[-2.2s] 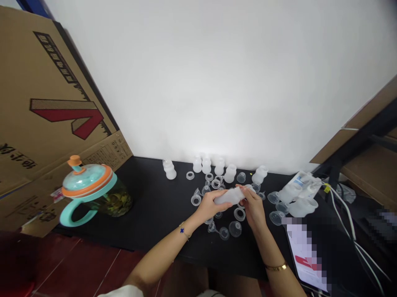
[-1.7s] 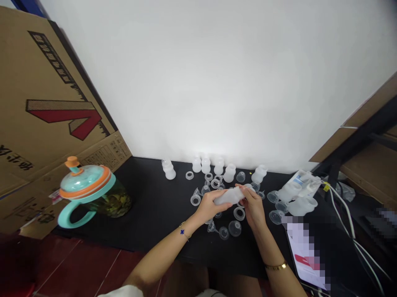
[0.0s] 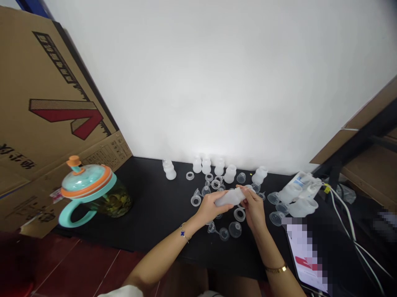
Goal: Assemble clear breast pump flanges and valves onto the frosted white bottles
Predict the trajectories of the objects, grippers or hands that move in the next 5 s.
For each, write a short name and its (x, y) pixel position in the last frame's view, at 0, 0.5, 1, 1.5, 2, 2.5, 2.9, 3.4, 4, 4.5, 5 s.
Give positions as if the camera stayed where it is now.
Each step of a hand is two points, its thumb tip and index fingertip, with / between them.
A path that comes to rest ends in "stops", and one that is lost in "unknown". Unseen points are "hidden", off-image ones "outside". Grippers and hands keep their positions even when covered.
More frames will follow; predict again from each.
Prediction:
frosted white bottle with collar and teat: (230, 197) (230, 196) (228, 195) (219, 187) (219, 187) (219, 186) (219, 186) (219, 187) stops
clear plastic dome cap: hidden hidden hidden (230, 195) (231, 196) (232, 191) (236, 187) (238, 188) (239, 190) (243, 192) (244, 192)
left hand: (233, 206)/(232, 192) (232, 204)/(231, 192) (230, 200)/(228, 190) (221, 188)/(221, 181) (222, 189)/(221, 181) (221, 188)/(220, 181) (221, 188)/(220, 181) (222, 189)/(220, 182) stops
right hand: (243, 188)/(238, 187) (243, 188)/(238, 185) (245, 186)/(238, 183) (234, 191)/(233, 187) (231, 196)/(228, 187) (231, 192)/(234, 185) (239, 188)/(240, 182) (246, 185)/(242, 180) (242, 188)/(243, 185) (244, 185)/(241, 183) (243, 186)/(243, 187)

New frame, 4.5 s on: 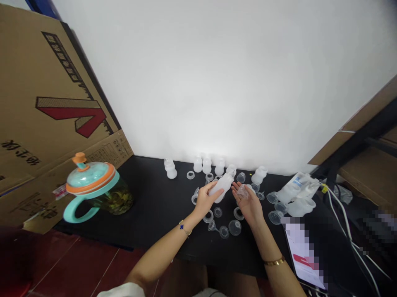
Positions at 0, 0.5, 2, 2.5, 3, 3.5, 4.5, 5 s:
frosted white bottle with collar and teat: (221, 187) (222, 188) (220, 187) (221, 188) (221, 188) (222, 189) (226, 196) (226, 196)
clear plastic dome cap: (243, 191) (243, 192) (241, 189) (241, 190) (241, 191) (241, 189) (250, 186) (246, 187)
left hand: (223, 189)/(223, 181) (224, 189)/(223, 182) (221, 187)/(222, 182) (223, 189)/(222, 183) (222, 188)/(223, 184) (223, 189)/(223, 185) (228, 196)/(227, 193) (227, 196)/(228, 192)
right hand: (244, 185)/(241, 183) (243, 185)/(243, 186) (244, 185)/(242, 183) (243, 185)/(242, 183) (244, 185)/(241, 184) (245, 185)/(243, 183) (259, 183)/(256, 183) (252, 183)/(250, 182)

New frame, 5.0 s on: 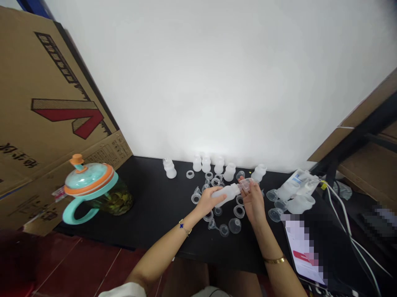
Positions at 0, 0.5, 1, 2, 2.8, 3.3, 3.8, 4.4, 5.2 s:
clear plastic dome cap: (245, 185) (243, 186) (242, 186) (241, 187) (240, 187) (239, 187) stops
left hand: (227, 194)/(227, 191) (227, 194)/(228, 191) (227, 194)/(228, 191) (228, 194)/(228, 192) (227, 194)/(228, 192) (228, 195)/(229, 191) (228, 194)/(229, 190) (228, 195)/(229, 191) (233, 205)/(229, 181)
right hand: (251, 181)/(250, 180) (248, 183)/(247, 181) (247, 183)/(246, 181) (245, 184)/(245, 181) (244, 184)/(245, 181) (244, 184)/(244, 181) (243, 184)/(244, 182) (244, 184)/(243, 181) (240, 186)/(240, 181)

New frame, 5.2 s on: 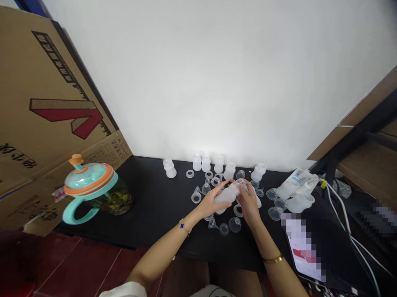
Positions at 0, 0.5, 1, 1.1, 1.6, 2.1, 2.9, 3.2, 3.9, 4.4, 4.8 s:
frosted white bottle with collar and teat: (226, 197) (226, 198) (220, 189) (219, 188) (220, 189) (220, 190) (220, 189) (220, 190) stops
clear plastic dome cap: (236, 186) (236, 185) (226, 175) (225, 175) (225, 173) (226, 175) (226, 175) (227, 176) stops
left hand: (233, 204)/(229, 180) (232, 207)/(232, 181) (226, 195)/(221, 173) (226, 194)/(220, 173) (225, 196)/(217, 171) (224, 198)/(220, 174) (224, 198)/(220, 175) stops
right hand: (240, 185)/(240, 180) (238, 186)/(238, 175) (220, 207)/(232, 176) (217, 212)/(230, 177) (217, 211)/(231, 177) (216, 212)/(232, 177) (216, 213)/(231, 178) (216, 212)/(231, 178) (217, 212)/(231, 180) stops

